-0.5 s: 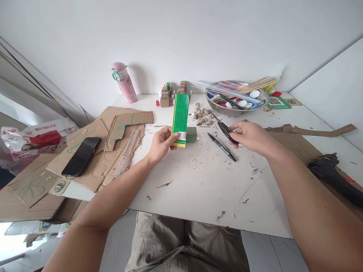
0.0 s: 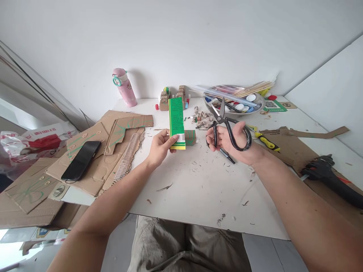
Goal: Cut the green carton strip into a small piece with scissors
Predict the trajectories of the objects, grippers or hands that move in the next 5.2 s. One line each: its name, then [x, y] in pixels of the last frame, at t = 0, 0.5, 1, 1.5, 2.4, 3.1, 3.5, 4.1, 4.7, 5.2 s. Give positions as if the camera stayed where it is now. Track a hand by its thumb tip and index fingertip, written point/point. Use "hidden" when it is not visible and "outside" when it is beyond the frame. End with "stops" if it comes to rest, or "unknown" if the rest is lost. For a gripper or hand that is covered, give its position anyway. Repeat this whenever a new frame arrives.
green carton strip: [177, 123] [172, 126] [187, 138] [181, 146] [181, 148] [178, 146] stops
black scissors: [225, 127] [204, 146] [203, 153] [197, 160] [196, 162] [192, 158] [192, 160] [190, 159] stops
left hand: [184, 136]/[173, 138] [182, 132]/[174, 141] [196, 145]/[181, 157] [186, 133]/[176, 151] [183, 129]/[176, 149] [180, 129]/[173, 147] [178, 132]/[173, 145] stops
right hand: [236, 120]/[212, 137] [201, 140]/[191, 153] [187, 148]/[180, 155] [184, 153]/[175, 162] [186, 156]/[178, 168] [184, 152]/[182, 171] [184, 155]/[180, 167] [184, 152]/[186, 174] [187, 152]/[188, 181] [184, 152]/[184, 178]

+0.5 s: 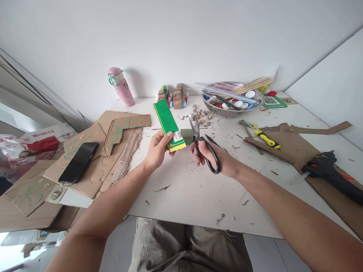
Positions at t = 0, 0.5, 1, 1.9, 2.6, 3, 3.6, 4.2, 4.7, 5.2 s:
green carton strip: [169, 125] [184, 137] [178, 145] [178, 147] [176, 145] stops
black scissors: [201, 145] [200, 153] [194, 160] [193, 162] [189, 159] [189, 160] [187, 159] [187, 159] stops
left hand: [179, 131]/[172, 141] [194, 144]/[179, 157] [182, 132]/[174, 151] [181, 129]/[174, 149] [177, 128]/[170, 146] [176, 131]/[171, 144] stops
right hand: [198, 139]/[189, 152] [185, 147]/[178, 154] [181, 153]/[174, 162] [183, 156]/[176, 168] [181, 152]/[180, 171] [182, 155]/[178, 167] [181, 152]/[184, 174] [184, 152]/[186, 181] [181, 152]/[183, 178] [181, 153]/[183, 175]

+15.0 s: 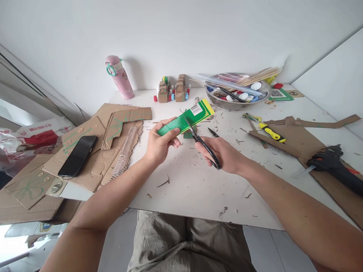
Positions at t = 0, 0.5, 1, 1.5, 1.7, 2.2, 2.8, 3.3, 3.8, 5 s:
green carton strip: [185, 120] [192, 117] [222, 116] [224, 111] [221, 126] [213, 133] [199, 120] [203, 123] [205, 123] [206, 124]
black scissors: [202, 144] [208, 143] [239, 143] [252, 134] [264, 124] [248, 137] [224, 153] [224, 152] [223, 154] [264, 127]
left hand: [182, 130]/[176, 120] [190, 130]/[180, 121] [220, 126]/[210, 117] [236, 117]/[229, 107] [229, 135]/[216, 122] [236, 139]/[221, 139] [222, 129]/[203, 127] [226, 132]/[204, 130] [230, 130]/[206, 134] [223, 132]/[211, 133]
right hand: [186, 142]/[207, 151] [190, 140]/[207, 150] [221, 134]/[234, 150] [233, 118]/[246, 144] [251, 114]/[241, 137] [224, 137]/[228, 145] [206, 157]/[220, 157] [205, 153]/[220, 152] [203, 151]/[219, 154] [283, 103]/[241, 135]

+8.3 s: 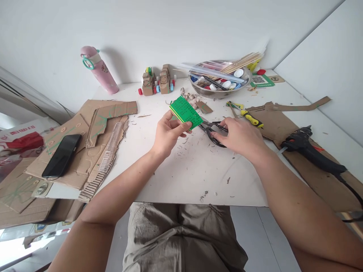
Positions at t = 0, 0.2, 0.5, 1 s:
green carton strip: [186, 113] [189, 115] [203, 123] [198, 130]
left hand: [192, 123]/[182, 116] [199, 126]/[186, 117] [206, 132]/[193, 124] [199, 135]/[190, 131]
right hand: [207, 131]/[217, 129] [202, 128]/[206, 128] [201, 129]/[210, 132] [198, 136]/[204, 129]

